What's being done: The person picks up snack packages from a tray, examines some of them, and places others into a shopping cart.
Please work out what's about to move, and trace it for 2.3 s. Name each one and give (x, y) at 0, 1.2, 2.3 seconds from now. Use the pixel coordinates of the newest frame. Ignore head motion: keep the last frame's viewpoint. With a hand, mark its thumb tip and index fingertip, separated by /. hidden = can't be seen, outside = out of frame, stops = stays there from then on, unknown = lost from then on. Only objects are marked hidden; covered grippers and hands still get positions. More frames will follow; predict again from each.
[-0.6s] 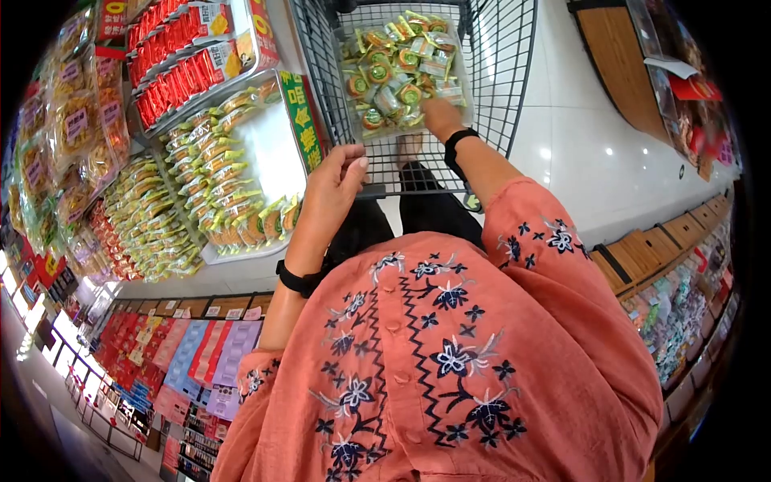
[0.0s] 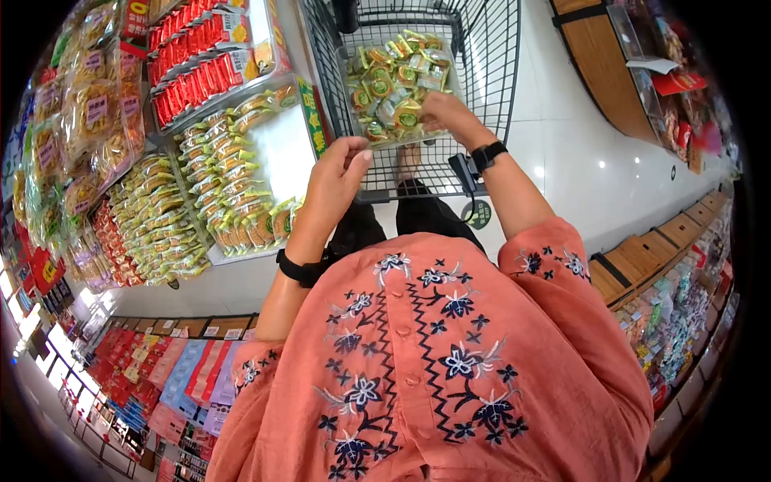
round pastry in green wrapper: (413, 116) (281, 177) (248, 144)
left hand: (368, 154)/(366, 145) (260, 177)/(276, 165) (238, 175)/(237, 164)
right hand: (420, 105)/(420, 110) (286, 154)/(286, 152) (259, 143)/(260, 128)

